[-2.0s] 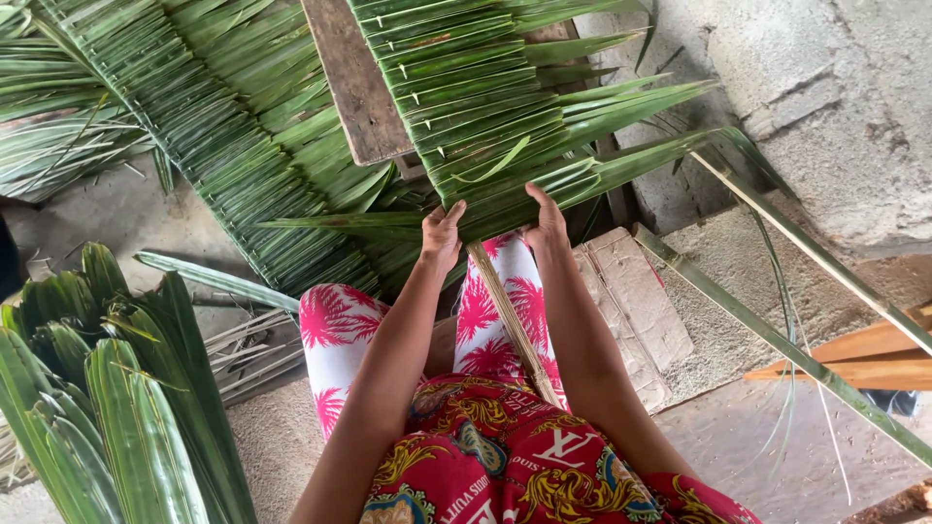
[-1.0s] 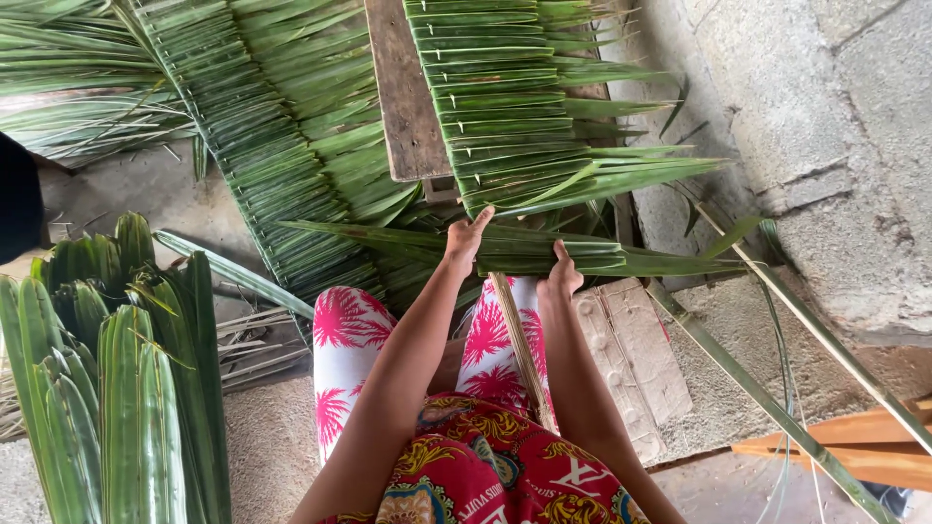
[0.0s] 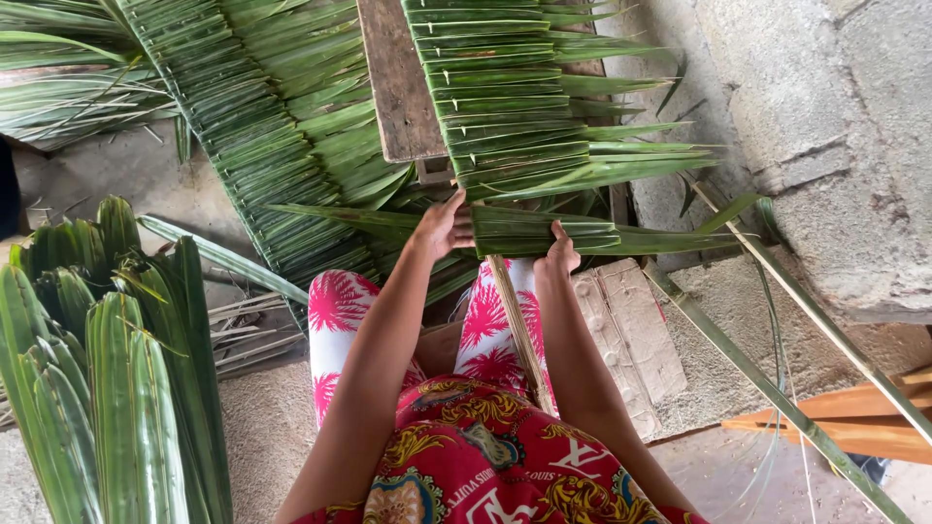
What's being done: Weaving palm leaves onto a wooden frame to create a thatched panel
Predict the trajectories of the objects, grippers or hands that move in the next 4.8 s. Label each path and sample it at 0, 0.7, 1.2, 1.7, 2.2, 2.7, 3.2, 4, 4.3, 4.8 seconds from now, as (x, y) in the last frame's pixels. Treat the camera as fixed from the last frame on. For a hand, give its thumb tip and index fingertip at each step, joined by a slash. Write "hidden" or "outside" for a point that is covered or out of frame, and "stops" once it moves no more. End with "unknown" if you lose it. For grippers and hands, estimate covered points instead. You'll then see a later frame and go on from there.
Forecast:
folded green palm leaf: (542, 234) (539, 218) (535, 210) (536, 213) (537, 210) (542, 209) (540, 207) (541, 199) (537, 202) (532, 200)
palm thatch panel on a wooden stick: (498, 102) (499, 103) (496, 101) (495, 100) (496, 97) (490, 78) (484, 65) (486, 70) stops
thin stitching strip: (546, 185) (546, 185) (546, 185) (546, 185) (546, 185) (546, 185) (546, 185) (529, 161) (534, 84) (474, 166)
left hand: (468, 192)/(472, 210) (464, 208)/(476, 221) (461, 209)/(473, 216) (462, 207)/(468, 212) (461, 206)/(471, 217) (471, 192)/(474, 209) (473, 192)/(473, 209) (493, 195)/(518, 191) (499, 82)/(551, 77) (460, 153)/(460, 156)
right hand: (553, 220)/(562, 242) (550, 202)/(562, 225) (544, 187)/(561, 215) (545, 195)/(557, 216) (546, 189)/(557, 210) (546, 180)/(551, 199) (504, 189)/(503, 202) (491, 197)/(501, 210) stops

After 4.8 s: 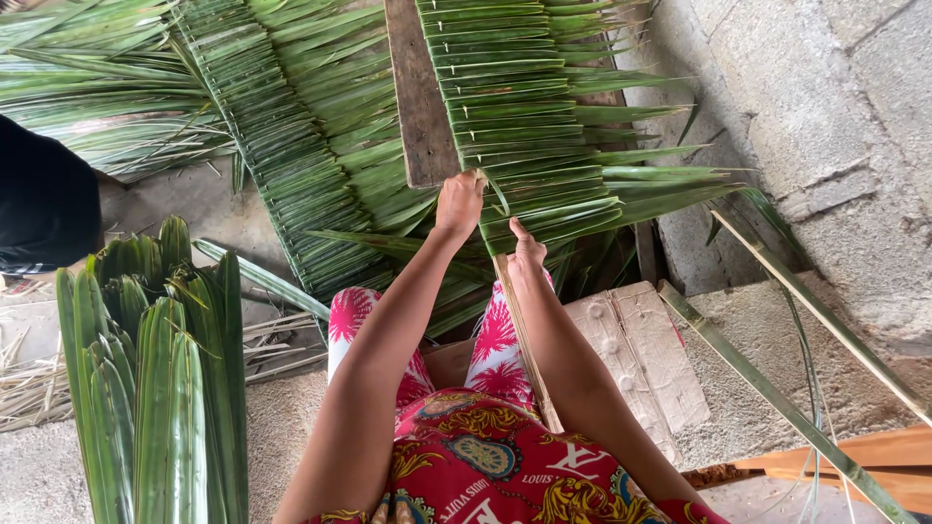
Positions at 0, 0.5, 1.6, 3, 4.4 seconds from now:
palm thatch panel on a wooden stick: (510, 112) (508, 117) (513, 123) (513, 123) (494, 91)
thin stitching strip: (498, 192) (497, 196) (498, 199) (510, 220) (505, 222)
left hand: (486, 181)/(486, 185) (484, 205)/(482, 207) (493, 206)/(486, 205) (502, 215)/(498, 212) (487, 237)/(493, 231)

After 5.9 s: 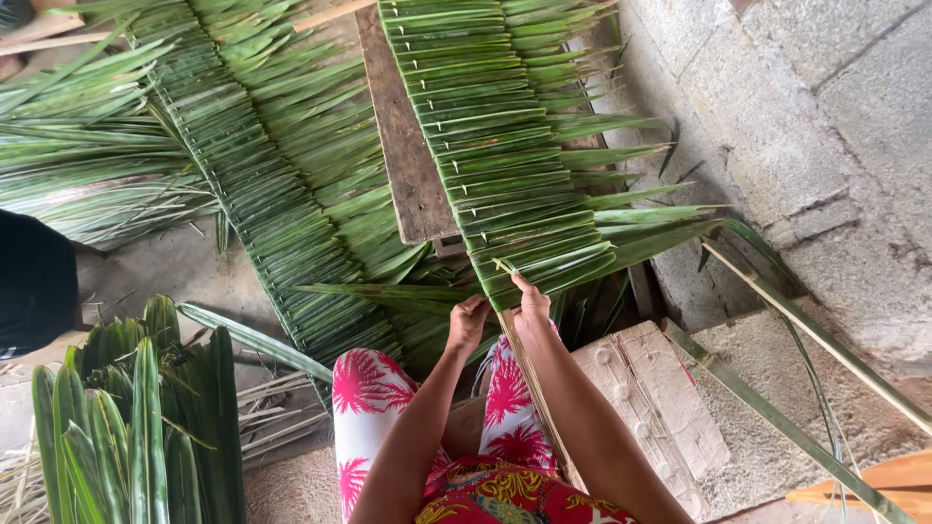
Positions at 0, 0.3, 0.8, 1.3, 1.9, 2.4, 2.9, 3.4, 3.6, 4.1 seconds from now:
palm thatch panel on a wooden stick: (488, 146) (491, 147) (500, 159) (503, 177) (498, 176) (499, 176) (501, 179) (503, 188) stops
thin stitching strip: (505, 265) (505, 265) (505, 267) (502, 266) (501, 265) (500, 264) (503, 269) (506, 311) (507, 327) (516, 343)
left hand: (495, 298)/(498, 299) (493, 300)/(498, 301) (496, 302)/(501, 304) (496, 298)/(499, 304) (497, 293)/(499, 298) (478, 294)/(480, 295) (503, 267)/(501, 270) (541, 336)/(542, 335) (550, 366)/(552, 366) (584, 406)/(581, 407)

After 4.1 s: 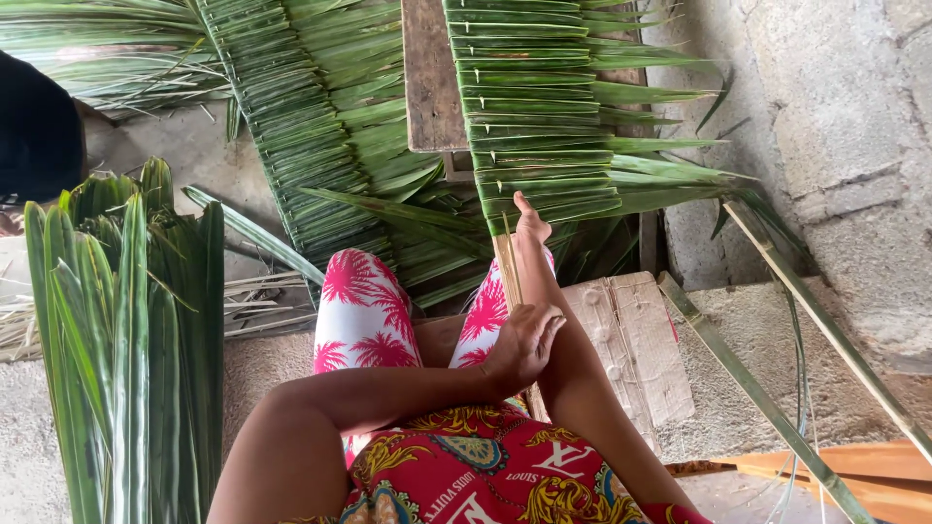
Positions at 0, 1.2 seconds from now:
thin stitching strip: (511, 262) (517, 301)
left hand: (564, 323)/(561, 324) (380, 285)/(370, 267)
right hand: (512, 185)/(530, 215) (504, 234)/(490, 258)

